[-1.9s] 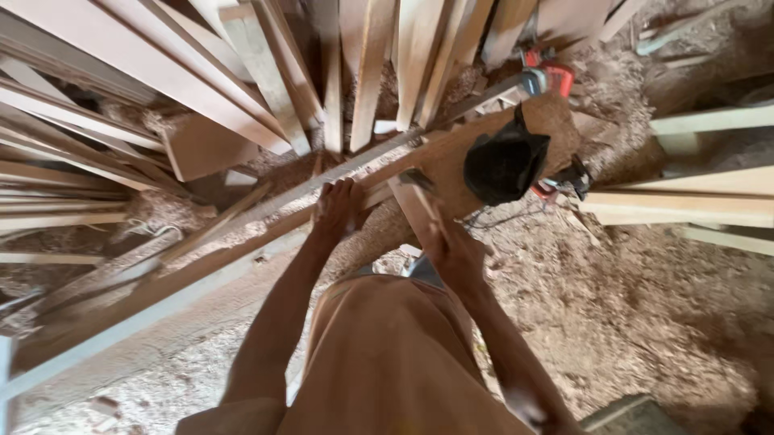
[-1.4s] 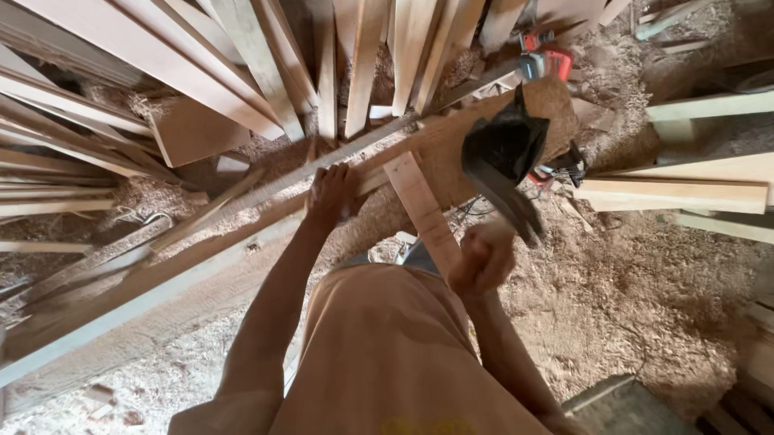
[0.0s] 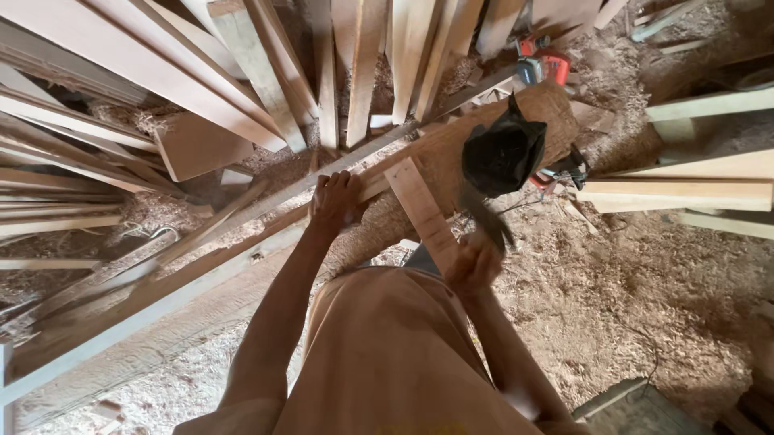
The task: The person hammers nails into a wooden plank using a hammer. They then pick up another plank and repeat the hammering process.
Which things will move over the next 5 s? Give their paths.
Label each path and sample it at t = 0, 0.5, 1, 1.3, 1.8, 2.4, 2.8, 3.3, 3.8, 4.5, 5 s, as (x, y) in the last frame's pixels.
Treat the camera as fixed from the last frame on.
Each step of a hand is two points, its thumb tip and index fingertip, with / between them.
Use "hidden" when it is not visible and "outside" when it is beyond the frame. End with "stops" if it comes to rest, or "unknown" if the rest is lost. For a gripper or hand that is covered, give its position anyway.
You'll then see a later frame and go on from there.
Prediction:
claw hammer with wooden handle: (486, 227) (419, 193) (420, 197) (415, 197) (438, 178) (499, 174) (551, 136) (550, 188) stops
long wooden plank with short pinkish crosspiece: (215, 272) (212, 270) (214, 269) (209, 272) (210, 264) (208, 276) (208, 287) (239, 288) outside outside outside
left hand: (373, 201)/(354, 186) (371, 192)/(349, 176) (375, 195)/(354, 185) (370, 197)/(353, 182) (372, 191)/(352, 180) (367, 194)/(350, 179) (329, 217)/(304, 205) (426, 179)/(385, 187) (490, 382)/(438, 393) outside (453, 432)/outside
right hand: (443, 227)/(449, 202) (434, 209)/(434, 182) (430, 217)/(429, 190) (428, 217)/(424, 192) (440, 209)/(441, 184) (482, 200)/(485, 219) (540, 157)/(535, 164) (569, 168)/(575, 162) (530, 255)/(525, 250) (540, 263)/(534, 255) (534, 279)/(527, 268)

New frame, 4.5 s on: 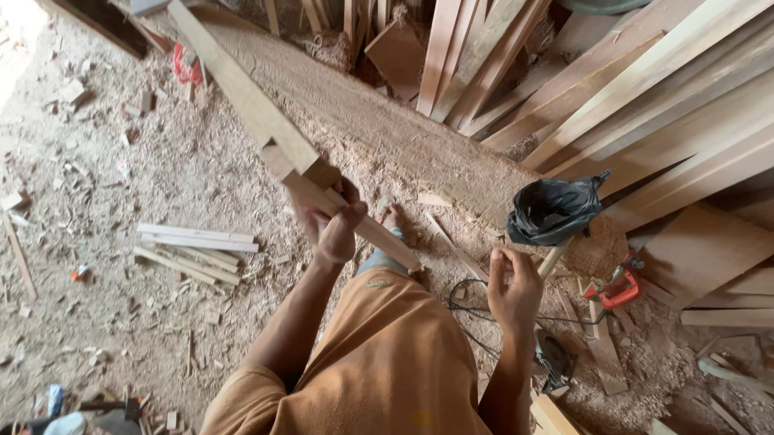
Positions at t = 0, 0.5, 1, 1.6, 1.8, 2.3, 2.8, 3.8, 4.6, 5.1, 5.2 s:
long wooden plank with short pinkish crosspiece: (252, 106) (239, 95) (272, 54) (303, 51) (313, 56) (316, 53) (331, 66) (406, 63) stops
long wooden plank with notched end: hidden hidden hidden hidden hidden (682, 64) (706, 49) (614, 87) (378, 157) (331, 182) (316, 199)
left hand: (359, 205)/(339, 186) (353, 191)/(330, 172) (421, 159)/(396, 140) (466, 146)/(445, 153) (466, 155)/(443, 160) (445, 161)/(436, 157) (436, 167)/(424, 166) (514, 74)/(577, 49) (294, 124)/(319, 112) (285, 119)/(306, 106) (270, 134)/(289, 123)
right hand: (496, 257)/(497, 255) (484, 250)/(487, 245) (491, 246)/(492, 242) (474, 235)/(473, 236) (499, 176)/(496, 183) outside outside outside (450, 212)/(493, 164) (438, 225)/(450, 228) (435, 224)/(434, 240)

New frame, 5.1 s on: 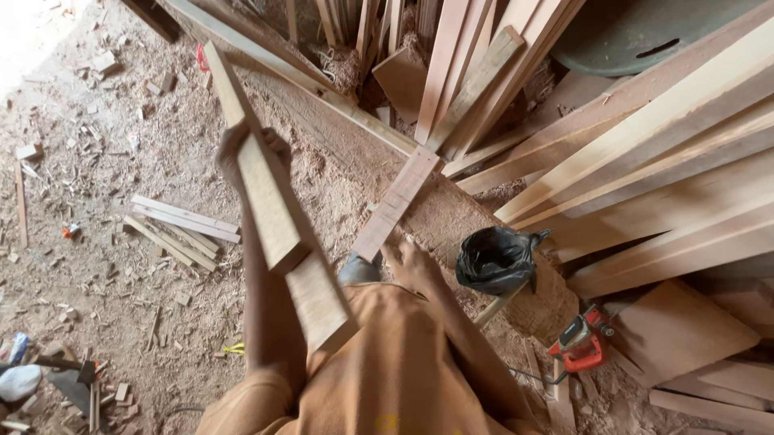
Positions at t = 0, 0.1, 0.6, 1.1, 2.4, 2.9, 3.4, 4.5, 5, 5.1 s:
long wooden plank with short pinkish crosspiece: (308, 85) (308, 85) (300, 71) (299, 41) (297, 76) (246, 1) outside outside outside outside
long wooden plank with notched end: (264, 187) (247, 200) (195, 246) (144, 295) (242, 160) (227, 120) (245, 137) (248, 146) stops
left hand: (223, 119)/(249, 111) (207, 131)/(231, 124) (161, 188)/(180, 179) (161, 232)/(174, 223) (261, 159)/(260, 158) (266, 136)/(242, 138) (291, 142)/(265, 156) (312, 158)/(291, 176) (316, 166)/(297, 171) (318, 164)/(298, 172)
right hand: (383, 248)/(401, 253) (385, 247)/(385, 262) (361, 214)/(365, 208) (212, 211)/(231, 196) (394, 210)/(398, 209) (412, 191)/(418, 200) (403, 169)/(422, 181) (409, 163)/(435, 184) (415, 165)/(439, 180) (416, 168)/(441, 183)

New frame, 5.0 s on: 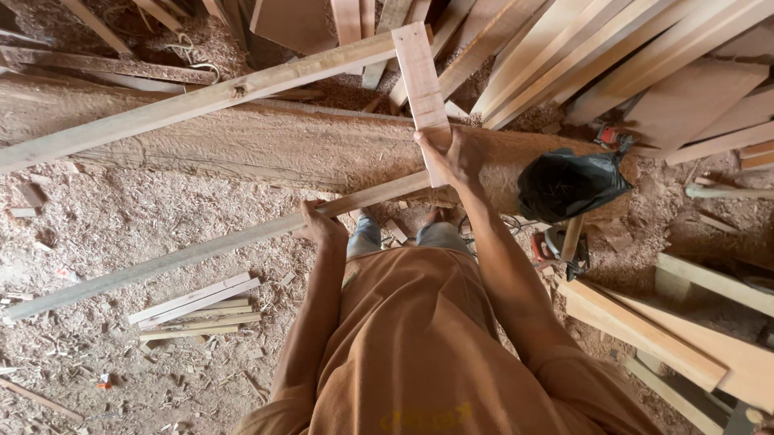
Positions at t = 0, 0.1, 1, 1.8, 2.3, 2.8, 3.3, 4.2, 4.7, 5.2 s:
long wooden plank with short pinkish crosspiece: (206, 100) (210, 99) (210, 105) (232, 90) (238, 88) (243, 84) (259, 77) (280, 80) (272, 83) (278, 86)
long wooden plank with notched end: (230, 242) (229, 237) (224, 241) (239, 232) (239, 233) (242, 229) (262, 222) (384, 192) (353, 198) (357, 198)
left hand: (315, 203)/(295, 215) (315, 199)/(296, 215) (435, 205)/(420, 178) (442, 185)/(424, 162) (438, 185)/(423, 168) (424, 181)/(419, 165) (478, 100)/(466, 105) (449, 136)/(441, 130) (474, 126)/(441, 139) (475, 125)/(444, 141)
right hand: (420, 137)/(446, 129) (422, 137)/(448, 131) (425, 142)/(437, 134) (427, 129)/(462, 113) (426, 130)/(458, 118) (424, 133)/(447, 132) (457, 129)/(451, 140) (481, 129)/(484, 128) (547, 186)/(550, 184) (544, 186)/(551, 177)

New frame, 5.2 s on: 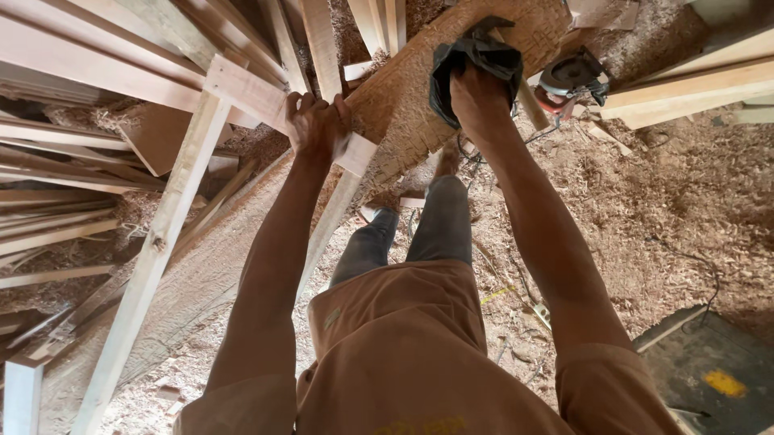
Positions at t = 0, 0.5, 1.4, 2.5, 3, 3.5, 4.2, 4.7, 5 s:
claw hammer with wooden handle: (531, 105) (531, 105) (531, 105) (531, 105) (531, 105) (531, 105) (531, 105) (524, 79) (496, 164)
long wooden plank with short pinkish crosspiece: (158, 242) (151, 250) (151, 252) (149, 249) (146, 252) (147, 253) (152, 259) (146, 253) (147, 255)
long wooden plank with notched end: (312, 251) (326, 229) (324, 239) (299, 274) (287, 289) (278, 297) (283, 299) (271, 313) (272, 312)
left hand: (344, 97)/(336, 135) (345, 103)/(335, 129) (347, 102)/(340, 134) (356, 143)/(354, 132) (351, 167)/(347, 158) (358, 171)/(353, 163) (356, 169)/(356, 165) stops
right hand: (462, 78)/(460, 65) (414, 136)/(412, 137) (360, 174)/(356, 169) (364, 170)/(355, 165) (360, 177)/(355, 167) (361, 177)/(352, 174) (380, 179)/(370, 172) (522, 83)/(526, 93) (485, 193)/(494, 168)

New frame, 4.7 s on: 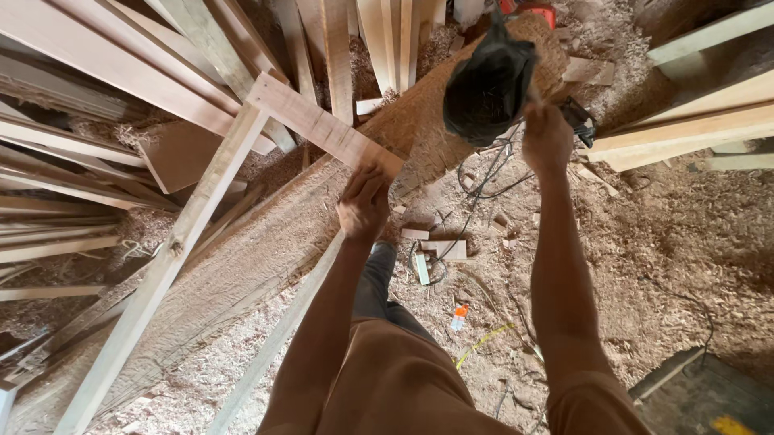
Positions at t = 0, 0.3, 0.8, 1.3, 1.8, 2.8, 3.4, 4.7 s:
claw hammer with wooden handle: (536, 106) (519, 173) (416, 196) (414, 201) (430, 204) (404, 146) (406, 147) (432, 191)
long wooden plank with short pinkish crosspiece: (173, 248) (173, 250) (171, 249) (170, 252) (170, 249) (181, 243) (210, 190) (242, 141)
long wooden plank with notched end: (290, 319) (291, 318) (288, 321) (283, 324) (285, 323) (380, 191) (315, 277) (334, 253)
left hand: (384, 177)/(383, 176) (385, 176)/(384, 178) (384, 172)/(383, 174) (383, 177)/(385, 177) (383, 179)/(384, 180) (378, 178)/(383, 168) (368, 202)/(384, 145) (376, 183)/(388, 159)
right hand: (535, 109)/(537, 119) (509, 199)/(517, 178) (428, 223)/(430, 197) (434, 226)/(432, 200) (438, 226)/(440, 205) (395, 171)/(399, 164) (395, 172)/(401, 168) (410, 208)/(411, 208)

